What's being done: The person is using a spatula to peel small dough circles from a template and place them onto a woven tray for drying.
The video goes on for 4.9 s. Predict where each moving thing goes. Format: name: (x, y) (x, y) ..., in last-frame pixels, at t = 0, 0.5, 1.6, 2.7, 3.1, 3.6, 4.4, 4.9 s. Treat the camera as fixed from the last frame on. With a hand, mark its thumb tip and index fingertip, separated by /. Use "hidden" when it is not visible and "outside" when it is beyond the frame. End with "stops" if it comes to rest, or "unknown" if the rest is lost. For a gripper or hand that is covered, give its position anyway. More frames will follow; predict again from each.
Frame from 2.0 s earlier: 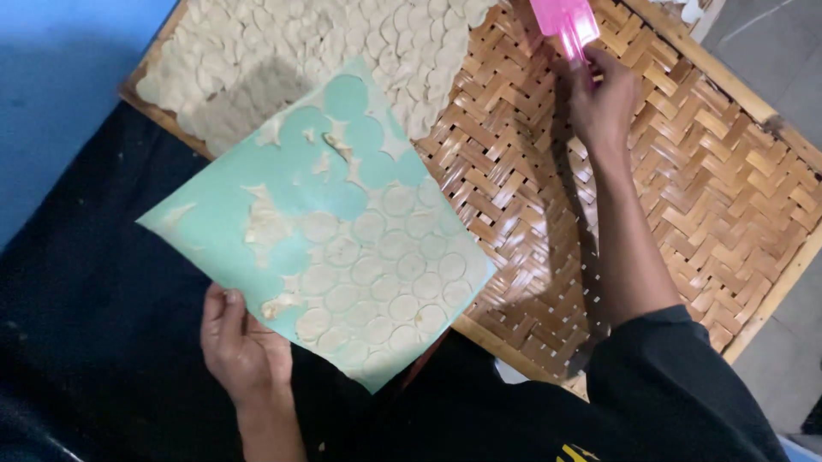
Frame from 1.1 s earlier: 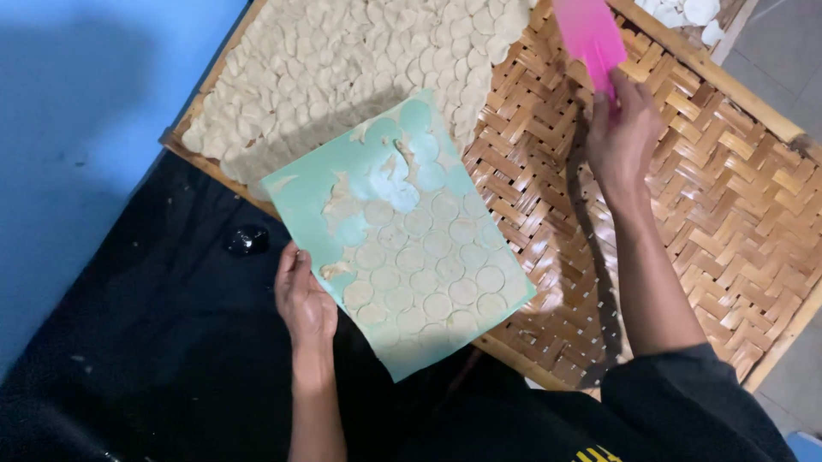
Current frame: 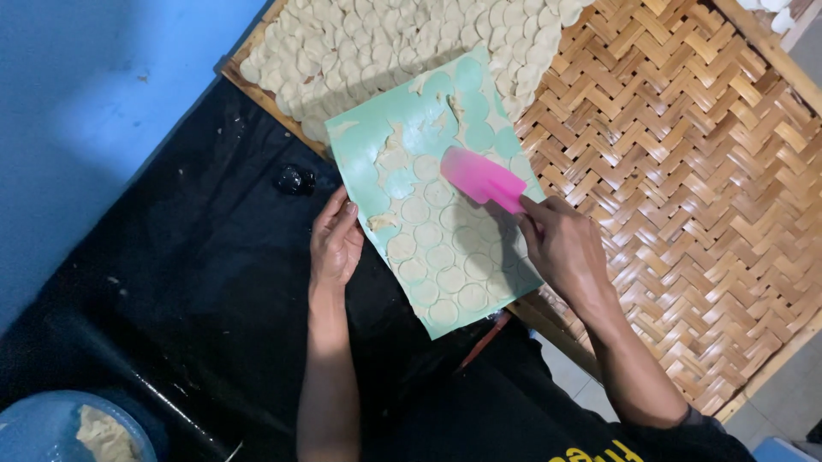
green plastic template sheet: (435, 193) (435, 191) (447, 189) (444, 185) stops
pink spatula: (493, 184) (474, 182) (661, 14) (526, 180) (516, 186) (518, 172) (699, 40) (667, 38)
small dough circle: (480, 161) (480, 161) (480, 161) (480, 161) (463, 173) (469, 152) hidden hidden
right hand: (519, 218)/(518, 202) (503, 213)/(504, 196) (663, 48)/(668, 37) (553, 216)/(556, 197) (546, 215)/(546, 198) (546, 205)/(542, 194) (694, 22)/(698, 27) (669, 67)/(676, 46)

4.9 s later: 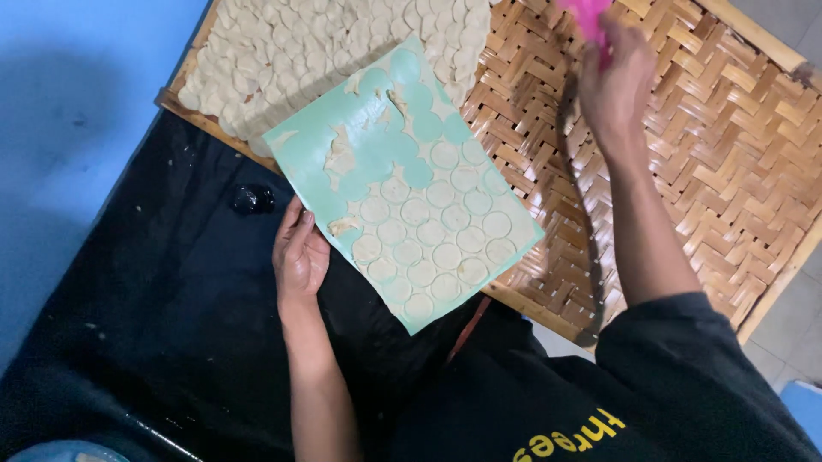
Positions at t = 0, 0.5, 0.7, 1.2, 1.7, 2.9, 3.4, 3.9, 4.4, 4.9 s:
pink spatula: (590, 15) (505, 156) (504, 156) (496, 164) (529, 102) (511, 104) (454, 174) (459, 134) (461, 181) (450, 183)
small dough circle: (444, 154) (444, 154) (444, 154) (443, 156) (486, 72) hidden hidden hidden hidden hidden
right hand: (596, 43)/(600, 23) (532, 187)/(535, 171) (531, 188)/(534, 173) (522, 193)/(525, 178) (544, 147)/(540, 138) (537, 141)/(544, 125) (494, 202)/(491, 183) (486, 170)/(486, 152) (496, 207)/(494, 189) (487, 207)/(483, 190)

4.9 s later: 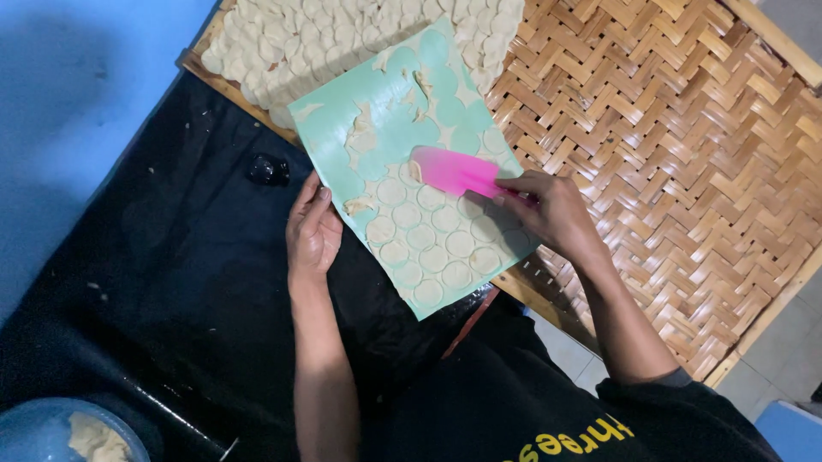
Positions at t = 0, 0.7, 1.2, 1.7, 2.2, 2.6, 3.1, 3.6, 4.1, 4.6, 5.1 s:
green plastic template sheet: (414, 168) (429, 173) (431, 177) (428, 172) (420, 172) (420, 180) (425, 181) (425, 173) (426, 173) (423, 177) (435, 180)
pink spatula: (466, 175) (606, 25) outside (562, 61) (465, 188) (446, 176) (496, 153) (460, 193) (451, 193) (486, 139) (600, 9)
small dough circle: (412, 171) outside outside hidden hidden hidden hidden hidden hidden hidden hidden
small dough circle: (392, 191) (392, 191) (392, 191) (392, 191) (392, 191) (392, 191) (392, 191) (392, 191) (399, 186) (441, 116) outside
right hand: (502, 202)/(500, 184) (610, 74)/(614, 62) (621, 27)/(631, 15) (582, 111)/(589, 89) (502, 221)/(499, 202) (490, 209)/(481, 188) (526, 191)/(529, 169) (496, 224)/(493, 204) (483, 218)/(481, 201) (509, 186)/(509, 169) (604, 52)/(613, 42)

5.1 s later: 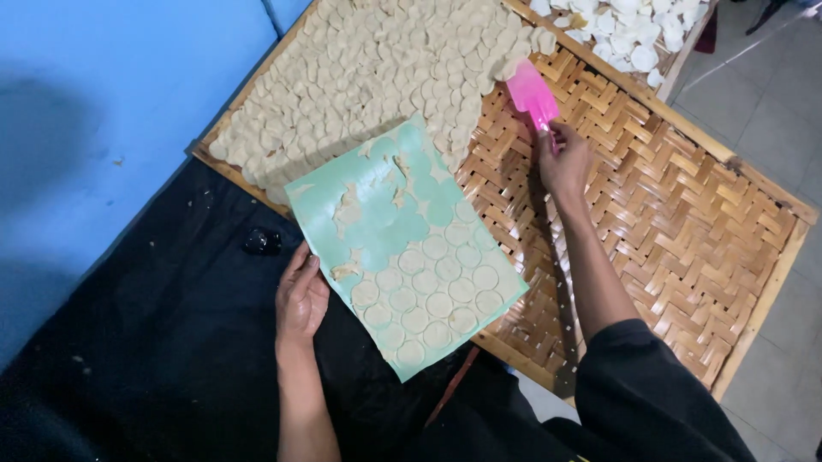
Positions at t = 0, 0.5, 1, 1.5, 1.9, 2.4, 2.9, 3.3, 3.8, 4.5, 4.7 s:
green plastic template sheet: (406, 246) (404, 243) (403, 241) (390, 238) (389, 237) (390, 237) (398, 239) (402, 241) (400, 242) stops
pink spatula: (536, 98) (545, 87) (539, 118) (463, 260) (461, 262) (454, 266) (501, 183) (531, 96) (539, 96) (512, 240) (510, 241)
small dough circle: (412, 261) (412, 261) (412, 261) (412, 261) (412, 261) (406, 262) (463, 156) (496, 68) (494, 75) hidden hidden
right hand: (544, 131)/(550, 122) (555, 123)/(563, 111) (554, 159)/(562, 136) (498, 288)/(498, 272) (495, 289)/(493, 274) (487, 290)/(486, 270) (519, 217)/(522, 210) (539, 130)/(548, 123) (552, 140)/(555, 115) (535, 272)/(542, 256) (533, 271)/(538, 255)

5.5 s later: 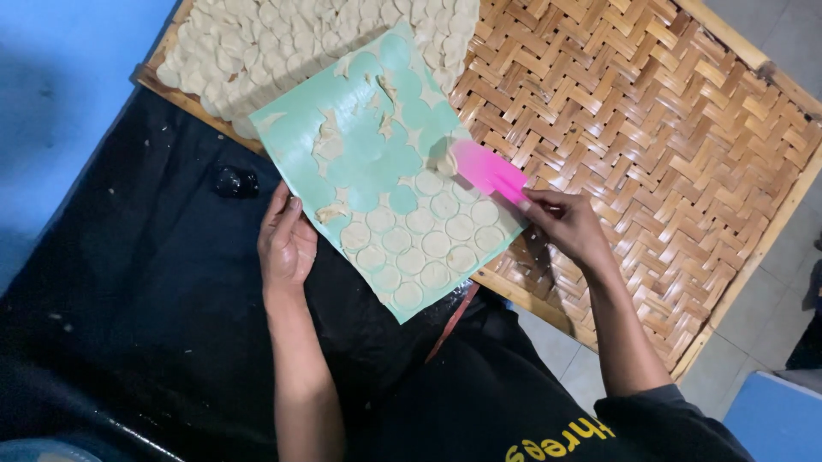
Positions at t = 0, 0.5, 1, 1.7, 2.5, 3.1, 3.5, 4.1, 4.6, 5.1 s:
pink spatula: (496, 175) (533, 60) (544, 10) (496, 182) (476, 186) (532, 31) (534, 26) (534, 21) (532, 30) (532, 111)
small dough circle: (446, 163) (492, 26) outside hidden hidden hidden hidden hidden hidden hidden
small dough circle: (429, 182) (429, 182) (429, 182) (429, 182) (422, 182) outside (494, 2) outside hidden hidden
left hand: (297, 199)/(299, 169) (298, 199)/(301, 170) (299, 200)/(301, 170) (294, 200)/(296, 169) (296, 202)/(300, 172) (302, 200)/(304, 170) (300, 199)/(305, 169) (301, 199)/(304, 168) (301, 200)/(303, 170) (314, 190)/(321, 170)
right hand: (526, 208)/(525, 196) (546, 106)/(549, 94) (554, 53)/(563, 32) (529, 211)/(532, 194) (510, 214)/(510, 197) (543, 73)/(550, 60) (553, 73)/(559, 49) (549, 69)/(557, 52) (555, 84)/(553, 51) (537, 158)/(543, 149)

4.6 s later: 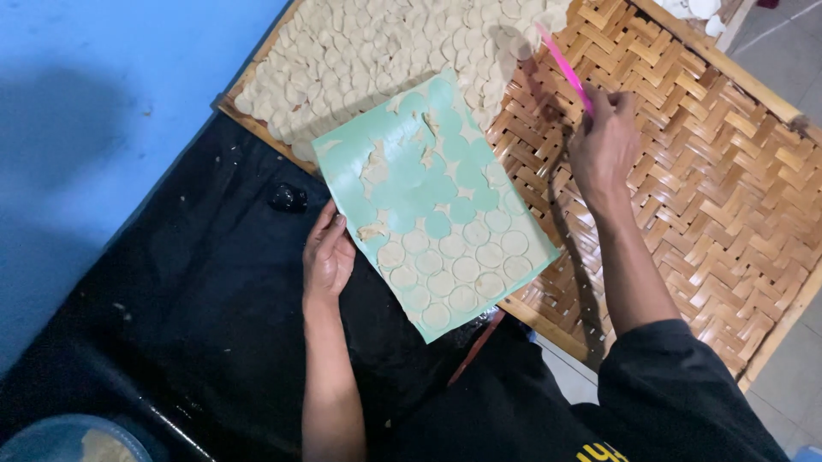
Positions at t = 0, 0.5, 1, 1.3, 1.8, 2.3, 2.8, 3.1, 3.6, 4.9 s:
green plastic template sheet: (435, 205) (433, 205) (434, 203) (381, 131) (351, 174) (426, 203) (397, 211) (390, 211) (391, 217) (388, 222)
pink spatula: (566, 69) (565, 144) (588, 148) (509, 296) (516, 231) (575, 181) (525, 176) (505, 193) (502, 193) (561, 99)
left hand: (341, 218)/(345, 191) (354, 210)/(361, 192) (376, 248)/(371, 218) (389, 237)/(365, 204) (445, 274)/(457, 266) (334, 262)/(354, 226) (372, 268)/(364, 238) (364, 265)/(350, 239) stops
right hand: (588, 119)/(587, 89) (568, 188)/(575, 180) (564, 211)/(579, 201) (464, 277)/(468, 273) (448, 275)/(449, 252) (531, 240)/(535, 211) (538, 223)/(539, 211) (530, 236)/(531, 213) (525, 227)/(526, 211) (577, 141)/(582, 117)

